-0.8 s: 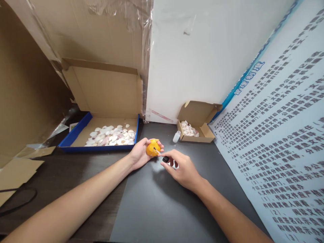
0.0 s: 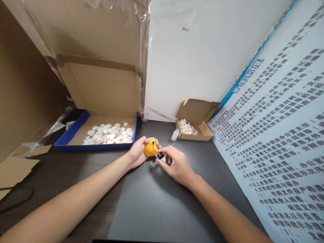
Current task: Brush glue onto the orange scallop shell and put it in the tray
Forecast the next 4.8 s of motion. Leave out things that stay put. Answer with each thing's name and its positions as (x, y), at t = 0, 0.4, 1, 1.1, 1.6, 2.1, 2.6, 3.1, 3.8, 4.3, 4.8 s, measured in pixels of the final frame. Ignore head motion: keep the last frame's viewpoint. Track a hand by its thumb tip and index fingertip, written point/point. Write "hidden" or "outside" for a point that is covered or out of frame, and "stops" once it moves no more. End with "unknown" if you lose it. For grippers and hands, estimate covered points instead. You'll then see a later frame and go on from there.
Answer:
black-capped glue brush: (160, 155) (157, 161) (156, 157) (155, 159) (158, 158) (158, 159) (158, 160) (154, 166) (161, 158) (160, 161) (157, 165)
right hand: (159, 160)/(157, 154) (158, 168)/(156, 162) (156, 163)/(154, 157) (155, 165)/(153, 159) (157, 163)/(156, 157) (158, 166)/(156, 159) (158, 168)/(156, 161) (155, 173)/(153, 167) (161, 164)/(158, 158) (160, 167)/(157, 161) (157, 170)/(154, 166)

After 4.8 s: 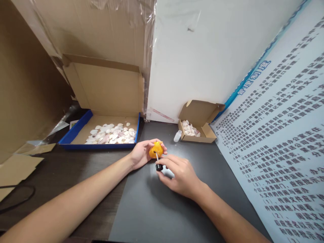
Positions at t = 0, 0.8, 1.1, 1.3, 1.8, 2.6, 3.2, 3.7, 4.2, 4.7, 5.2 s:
black-capped glue brush: (159, 166) (159, 165) (156, 172) (160, 166) (157, 171) (159, 168) (158, 170) (161, 167) (160, 170) stops
right hand: (160, 171)/(157, 168) (161, 169)/(157, 165) (157, 177)/(153, 173) (161, 172)/(157, 167) (158, 177)/(155, 172) (160, 174)/(156, 169) (159, 176)/(157, 171) (161, 174)/(159, 168) (160, 175)/(158, 170) (160, 177)/(158, 172) (160, 178)/(158, 173)

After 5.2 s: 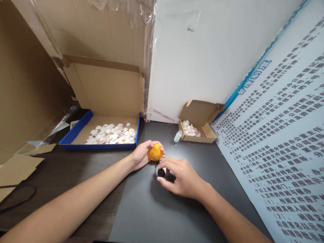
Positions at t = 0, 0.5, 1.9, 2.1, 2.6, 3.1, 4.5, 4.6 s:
black-capped glue brush: (161, 172) (162, 170) (163, 166) (164, 168) (163, 166) (164, 163) (160, 175) (162, 171)
right hand: (160, 178)/(159, 173) (160, 176)/(160, 170) (161, 172)/(161, 166) (161, 173)/(163, 169) (161, 173)/(160, 168) (162, 169)/(161, 163) (156, 183)/(158, 177) (158, 178)/(160, 172)

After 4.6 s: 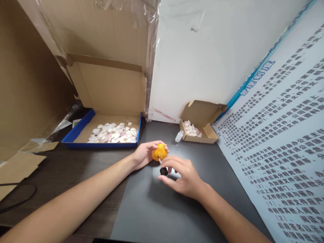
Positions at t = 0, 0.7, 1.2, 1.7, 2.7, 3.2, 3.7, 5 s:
black-capped glue brush: (164, 170) (166, 164) (166, 163) (166, 164) (163, 169) (159, 175) (160, 173) (161, 176)
right hand: (159, 177)/(162, 171) (163, 169)/(164, 164) (163, 169)/(164, 164) (163, 170)/(164, 164) (160, 177)/(161, 170) (156, 183)/(158, 177) (156, 181)/(158, 175) (158, 183)/(159, 178)

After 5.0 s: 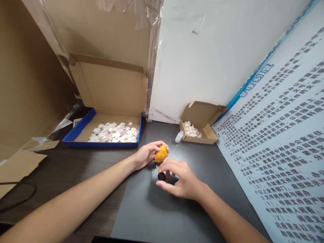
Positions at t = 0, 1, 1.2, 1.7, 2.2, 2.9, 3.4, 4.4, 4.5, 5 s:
black-capped glue brush: (161, 175) (161, 175) (167, 166) (167, 163) (172, 161) (183, 139) (189, 127) hidden hidden hidden
left hand: (161, 150)/(167, 150) (160, 149)/(166, 150) (160, 149)/(166, 149) (160, 149)/(166, 149) (160, 147)/(164, 149) (179, 138)/(176, 135) (182, 139)/(178, 138) (182, 140)/(179, 140) (182, 140)/(179, 140) (183, 141)/(182, 139)
right hand: (158, 183)/(160, 177) (158, 182)/(159, 177) (163, 172)/(164, 167) (165, 168)/(165, 164) (168, 166)/(169, 160) (193, 121)/(192, 127) (187, 122)/(187, 128) (187, 125)/(190, 133) (187, 125)/(190, 133) (184, 129)/(188, 133)

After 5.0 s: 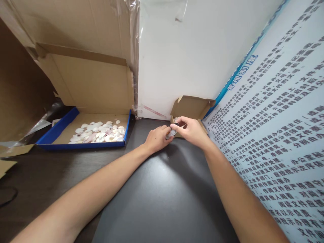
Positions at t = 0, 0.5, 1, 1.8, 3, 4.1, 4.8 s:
small translucent glue bottle: (172, 134) (173, 134) (172, 133) (169, 128) (171, 131) (170, 129) (167, 127)
left hand: (172, 137)/(171, 135) (174, 138)/(171, 137) (173, 136)/(170, 135) (171, 132)/(167, 133) (173, 134)/(169, 134) (172, 133)/(167, 133) (168, 131)/(165, 132)
right hand: (171, 125)/(176, 129) (174, 121)/(179, 130) (178, 115)/(179, 125) (176, 116)/(174, 122) (174, 117)/(175, 126) (172, 123)/(175, 125) (184, 114)/(183, 121)

